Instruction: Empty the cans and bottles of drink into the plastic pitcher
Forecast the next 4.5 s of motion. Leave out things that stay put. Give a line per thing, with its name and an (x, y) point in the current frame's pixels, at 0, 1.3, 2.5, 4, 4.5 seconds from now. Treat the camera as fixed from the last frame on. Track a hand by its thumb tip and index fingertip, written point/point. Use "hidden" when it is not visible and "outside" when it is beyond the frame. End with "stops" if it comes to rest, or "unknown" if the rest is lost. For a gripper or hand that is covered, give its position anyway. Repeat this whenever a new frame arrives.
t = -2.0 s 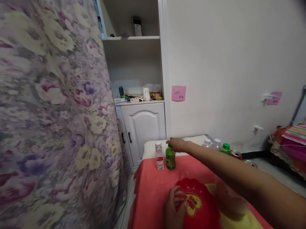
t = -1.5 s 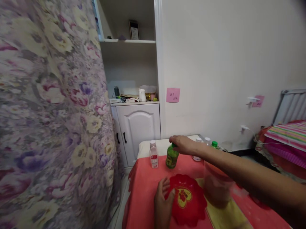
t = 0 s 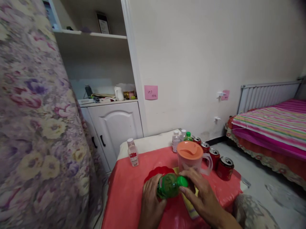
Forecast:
green plastic bottle: (169, 186) (168, 186) (156, 180) (157, 182) (161, 182)
green bottle cap: (182, 183) (182, 181) (206, 195) (211, 186) (211, 186)
left hand: (160, 198)/(161, 178) (160, 197)/(160, 177) (164, 185)/(154, 173) (167, 187)/(157, 175) (168, 191)/(159, 175)
right hand: (183, 187)/(180, 177) (184, 188)/(180, 174) (204, 197)/(204, 195) (217, 178)/(215, 170) (205, 157)/(204, 162)

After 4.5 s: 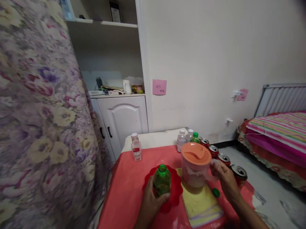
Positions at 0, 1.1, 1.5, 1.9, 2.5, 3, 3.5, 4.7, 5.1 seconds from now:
plastic pitcher with orange lid: (196, 164) (197, 174) (193, 185) (193, 180) (193, 174) (186, 170) (183, 168) (184, 164) (184, 165)
left hand: (169, 193)/(160, 174) (168, 195)/(161, 173) (167, 198)/(161, 171) stops
right hand: (213, 163)/(211, 167) (215, 153)/(217, 164) (205, 149)/(212, 160) (200, 148)/(214, 155) (196, 145)/(205, 150) (187, 142)/(200, 146) (183, 140)/(197, 143) (183, 139)/(197, 140) (182, 140)/(195, 141)

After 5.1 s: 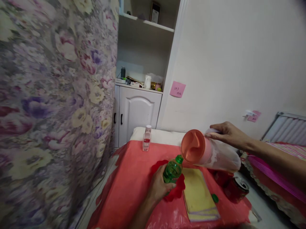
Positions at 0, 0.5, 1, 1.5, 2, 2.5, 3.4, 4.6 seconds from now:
right hand: (206, 136)/(215, 140) (206, 135)/(218, 139) (206, 135)/(219, 138) (206, 134)/(217, 139) (205, 134)/(218, 138) (205, 135)/(219, 138) stops

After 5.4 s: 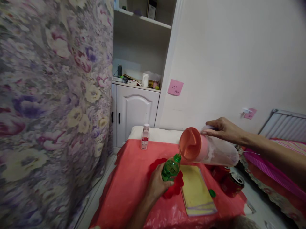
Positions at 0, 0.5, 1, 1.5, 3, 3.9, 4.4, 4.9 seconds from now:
green plastic bottle: (171, 168) (171, 168) (171, 168) (170, 168) (166, 166) (165, 167) (168, 170) (168, 171)
green bottle cap: (212, 193) (212, 193) (212, 193) (212, 193) (212, 193) (220, 195) (183, 162) (178, 156)
plastic pitcher with orange lid: (208, 149) (208, 149) (207, 150) (205, 153) (207, 157) (204, 163) stops
left hand: (170, 183)/(170, 164) (170, 183)/(169, 163) (170, 184)/(170, 164) (170, 183)/(169, 164) (172, 173)/(164, 161) (172, 175)/(164, 161) (174, 180)/(167, 162) (172, 181)/(167, 162)
right hand: (201, 133)/(215, 135) (201, 134)/(215, 135) (201, 135)/(214, 136) (203, 137)/(212, 142) (218, 162)/(216, 166) (217, 194)/(216, 193) (185, 170)/(180, 161) (178, 162)/(174, 152)

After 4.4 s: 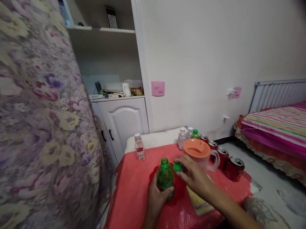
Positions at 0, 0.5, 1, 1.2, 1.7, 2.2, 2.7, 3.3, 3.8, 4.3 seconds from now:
green bottle cap: (177, 167) (169, 162) (166, 161) (165, 161) (165, 161) stops
right hand: (180, 174)/(174, 166) (170, 168)/(165, 159) (171, 164)/(160, 168) (169, 163)/(160, 169) (169, 163)/(161, 168) (165, 166)/(160, 156) (170, 161)/(160, 155) (168, 164)/(159, 155) (167, 163)/(160, 161) (165, 165)/(159, 161)

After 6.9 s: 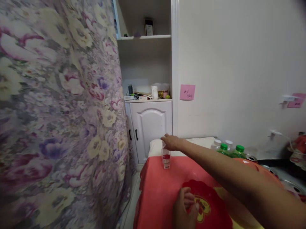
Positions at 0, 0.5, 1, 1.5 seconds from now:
clear bottle with red label and white cap: (166, 155) (168, 158) (203, 202) (206, 204)
left hand: (195, 207)/(190, 192) (185, 194)/(178, 182) (206, 215)/(187, 183) (210, 218)/(196, 189)
right hand: (163, 148)/(162, 142) (168, 151)/(167, 146) (218, 192)/(205, 183) (230, 203)/(223, 184)

